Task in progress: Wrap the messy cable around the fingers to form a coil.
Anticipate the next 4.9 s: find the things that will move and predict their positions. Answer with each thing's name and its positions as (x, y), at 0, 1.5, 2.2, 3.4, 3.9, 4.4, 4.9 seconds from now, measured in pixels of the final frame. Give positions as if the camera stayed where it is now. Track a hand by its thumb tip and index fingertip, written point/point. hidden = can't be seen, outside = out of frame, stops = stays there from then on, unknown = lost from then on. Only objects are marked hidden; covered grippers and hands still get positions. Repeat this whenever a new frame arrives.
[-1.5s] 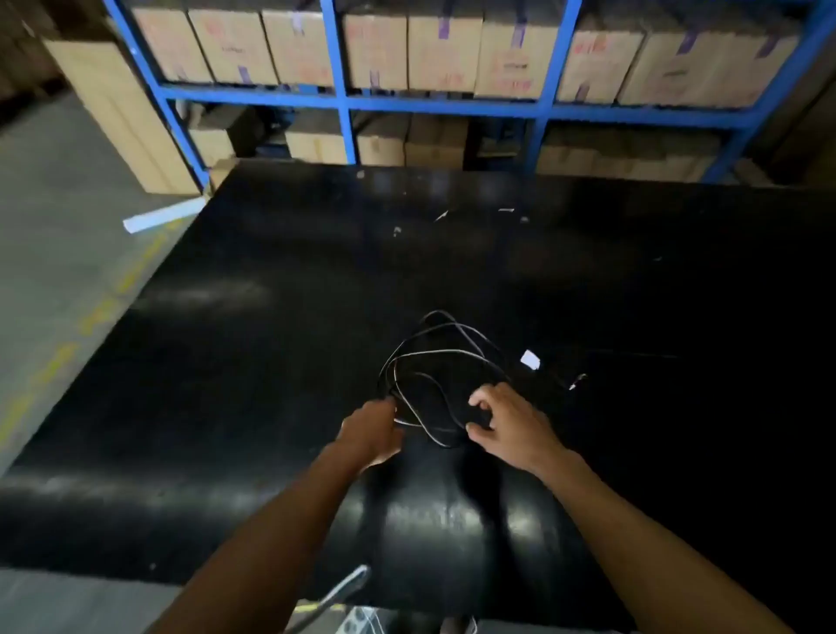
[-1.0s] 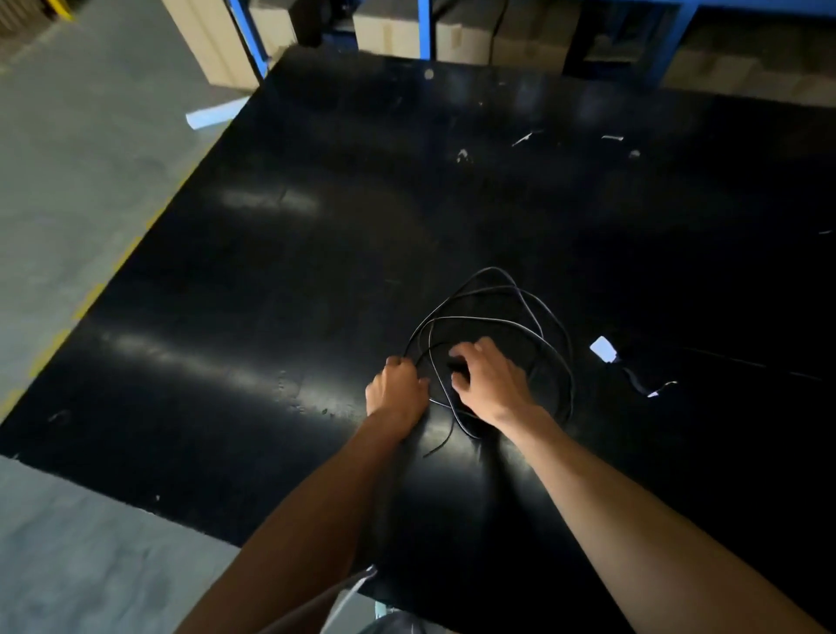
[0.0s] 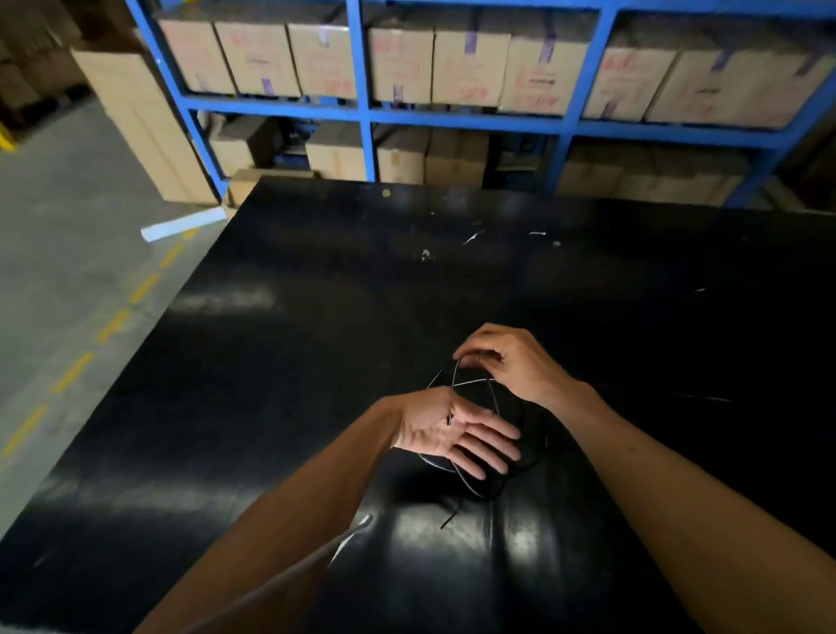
black cable with white tag: (477, 431) (504, 408) (485, 385) (485, 228) (537, 232) (537, 236) (474, 127)
left hand: (492, 420)/(512, 437) (510, 292)/(541, 258) (403, 107)/(431, 86) (445, 128)/(471, 124) (534, 217)/(580, 187) (513, 240)/(562, 217) (444, 67)/(479, 36)
right hand: (472, 360)/(459, 356) (572, 144)/(568, 138) (523, 261)/(513, 261) (533, 220)/(531, 235) (569, 135)/(563, 133) (616, 62)/(614, 58) (506, 242)/(486, 250)

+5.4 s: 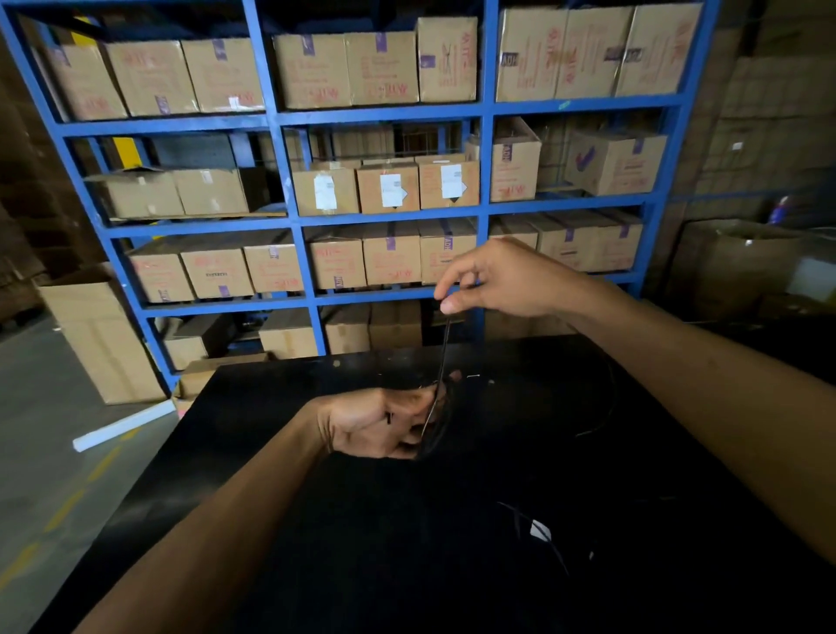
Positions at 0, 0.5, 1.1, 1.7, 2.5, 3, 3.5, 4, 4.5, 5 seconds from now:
black cable with white tag: (436, 405) (386, 291) (430, 400) (384, 298) (430, 358) (339, 319) (438, 394) (361, 308) (436, 405) (390, 299)
left hand: (433, 398)/(458, 398) (365, 270)/(390, 244) (429, 383)/(451, 395) (363, 277)/(397, 259) (412, 343)/(457, 329) (318, 294)/(345, 284) (418, 371)/(459, 363) (340, 283)/(379, 272) (428, 387)/(457, 387) (373, 281)/(410, 268)
right hand: (444, 309)/(435, 299) (421, 376)/(412, 393) (457, 292)/(454, 285) (432, 399)/(429, 408) (443, 344)/(423, 343) (445, 374)/(443, 383) (432, 305)/(428, 307) (435, 384)/(427, 406) (439, 316)/(442, 311) (418, 378)/(406, 386)

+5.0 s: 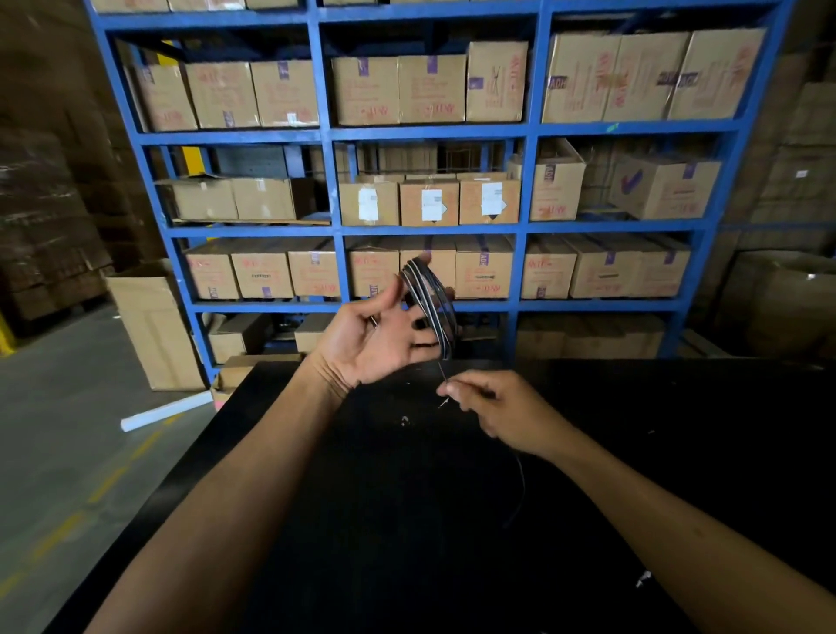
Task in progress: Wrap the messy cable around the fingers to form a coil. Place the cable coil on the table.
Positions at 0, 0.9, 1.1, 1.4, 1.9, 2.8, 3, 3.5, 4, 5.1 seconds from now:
black cable with white tag: (430, 309) (469, 403) (452, 369) (437, 363) (438, 363) (423, 360) (435, 351) (446, 356) (446, 357) (498, 374)
left hand: (416, 290)/(451, 280) (457, 377)/(497, 370) (439, 355)/(483, 358) (423, 331)/(443, 350) (426, 329)/(437, 357) (415, 299)/(390, 377) (412, 308)/(438, 368) (436, 307)/(439, 348) (424, 314)/(437, 325) (492, 354)/(495, 341)
right hand: (450, 386)/(439, 392) (472, 335)/(461, 329) (475, 339)/(462, 333) (471, 350)/(454, 340) (456, 351)/(449, 350) (442, 338)/(435, 337) (455, 330)/(450, 325) (467, 325)/(455, 319) (460, 352)/(458, 308) (510, 350)/(508, 354)

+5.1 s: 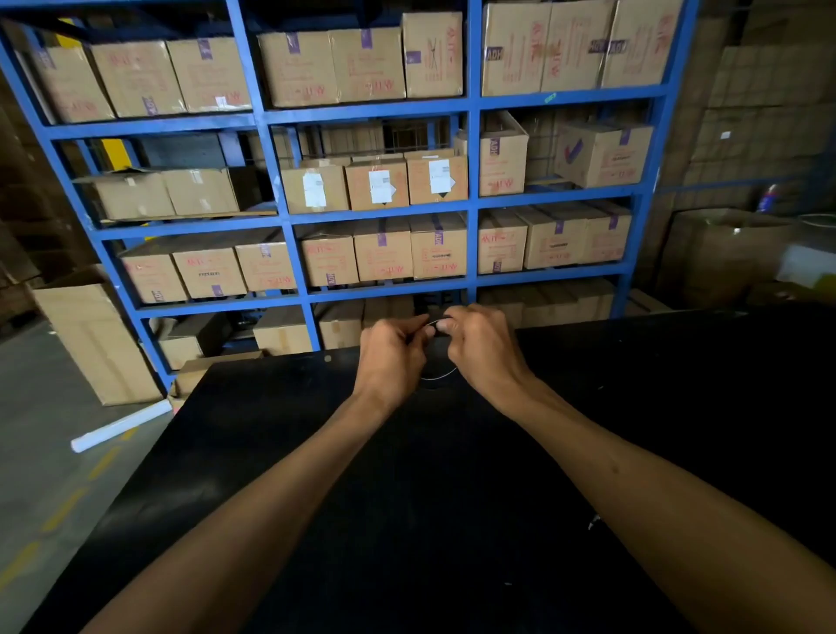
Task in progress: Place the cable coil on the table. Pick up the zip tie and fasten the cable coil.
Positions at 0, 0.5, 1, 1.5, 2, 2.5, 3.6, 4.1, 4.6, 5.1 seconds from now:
black cable with white tag: (435, 349) (510, 382) (548, 457) (533, 479) (530, 456) (575, 429) (593, 419) stops
black cable tie strap: (593, 522) (593, 522) (593, 522) (579, 514) (559, 446) (565, 413) (586, 391) (600, 399) (580, 389) (592, 389)
left hand: (427, 330)/(430, 317) (493, 362)/(502, 355) (532, 435)/(542, 432) (516, 458)/(520, 457) (513, 439)/(514, 435) (568, 417)/(573, 410) (580, 408)/(585, 398) (588, 412)/(592, 403) (571, 406)/(578, 404) (579, 405)/(584, 398)
right hand: (445, 324)/(445, 328) (522, 364)/(511, 357) (565, 423)/(566, 441) (582, 494)/(598, 517) (563, 456)/(556, 453) (570, 427)/(565, 422) (593, 413)/(596, 404) (609, 411)/(599, 401) (613, 429)/(609, 410) (609, 397)/(609, 396)

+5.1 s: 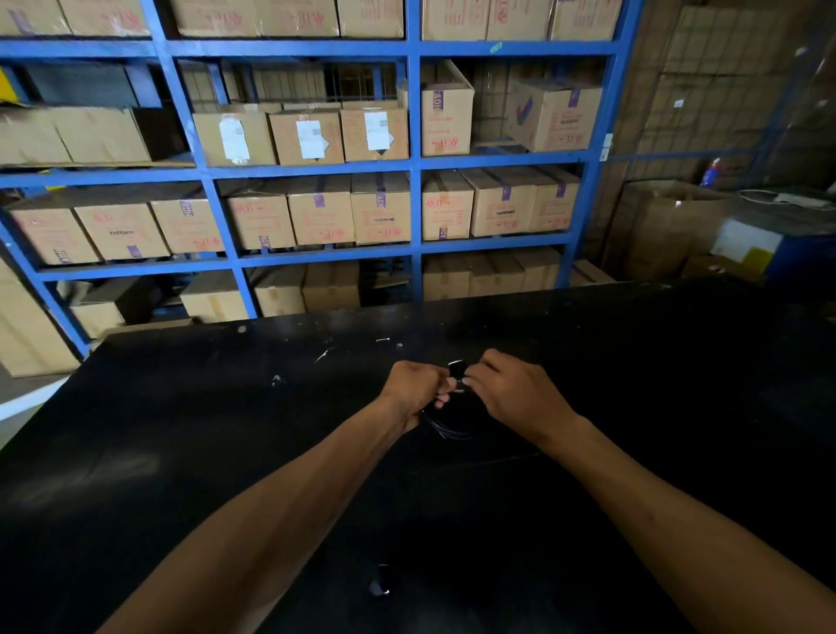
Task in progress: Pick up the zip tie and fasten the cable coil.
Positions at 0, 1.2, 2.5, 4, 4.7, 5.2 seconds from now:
black cable with white tag: (453, 407) (454, 377) (461, 389) (343, 468) (336, 489) (401, 436)
black cable tie strap: (457, 371) (456, 360) (443, 405) hidden hidden hidden
black cable tie strap: (381, 580) (381, 580) (381, 580) (381, 580) (382, 490) (392, 412)
left hand: (448, 387)/(454, 380) (437, 366)/(450, 362) (456, 365)/(453, 385) (322, 450)/(327, 463) (320, 474)/(322, 488) (382, 418)/(381, 394)
right hand: (470, 381)/(474, 378) (461, 374)/(456, 341) (484, 383)/(473, 356) (381, 483)/(384, 462) (393, 498)/(392, 497) (399, 427)/(401, 430)

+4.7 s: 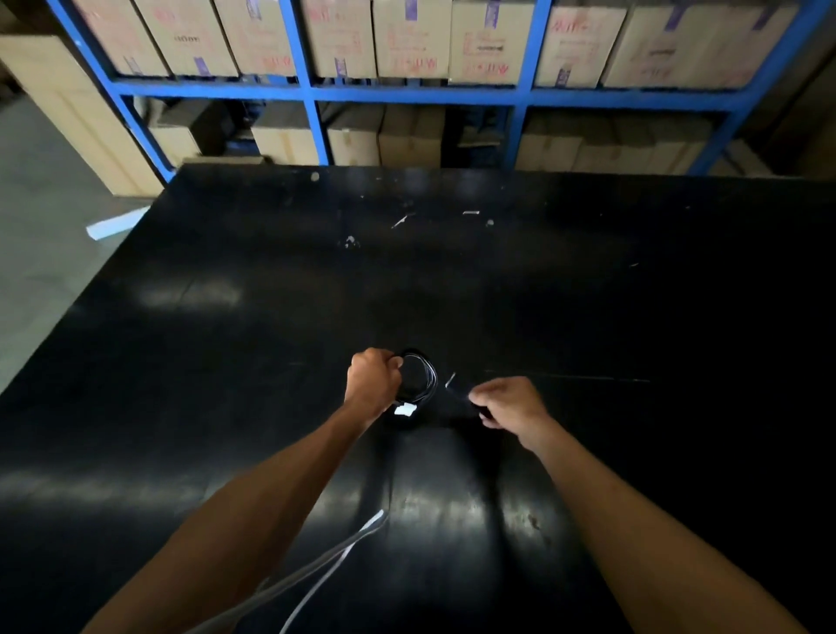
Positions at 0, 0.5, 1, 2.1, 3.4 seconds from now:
black cable with white tag: (411, 379) (500, 346) (515, 336) (534, 355) (521, 423)
black cable tie strap: (460, 390) (493, 314) (517, 294) (548, 303) (552, 413)
left hand: (396, 361)/(397, 375) (483, 321)/(485, 292) (510, 317)/(513, 308) (535, 323)/(542, 327) (494, 419)/(490, 412)
right hand: (472, 402)/(471, 401) (500, 335)/(500, 338) (526, 325)/(521, 321) (553, 313)/(546, 298) (555, 422)/(558, 414)

